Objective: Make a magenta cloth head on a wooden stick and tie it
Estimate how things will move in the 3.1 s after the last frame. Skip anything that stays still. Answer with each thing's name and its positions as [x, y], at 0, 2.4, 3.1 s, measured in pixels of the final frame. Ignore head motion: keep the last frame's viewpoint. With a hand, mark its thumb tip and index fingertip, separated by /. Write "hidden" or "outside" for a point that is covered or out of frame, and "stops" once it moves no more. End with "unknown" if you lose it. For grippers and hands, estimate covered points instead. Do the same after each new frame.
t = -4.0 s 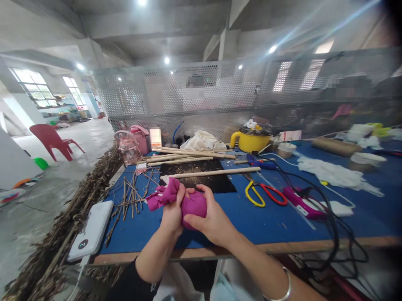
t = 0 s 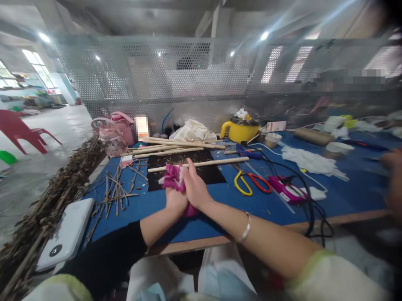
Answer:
left hand: [188, 182]/[188, 175] [196, 183]/[198, 182] [189, 183]/[189, 180]
right hand: [184, 168]/[188, 160] [184, 160]/[181, 163] [193, 192]/[188, 179]

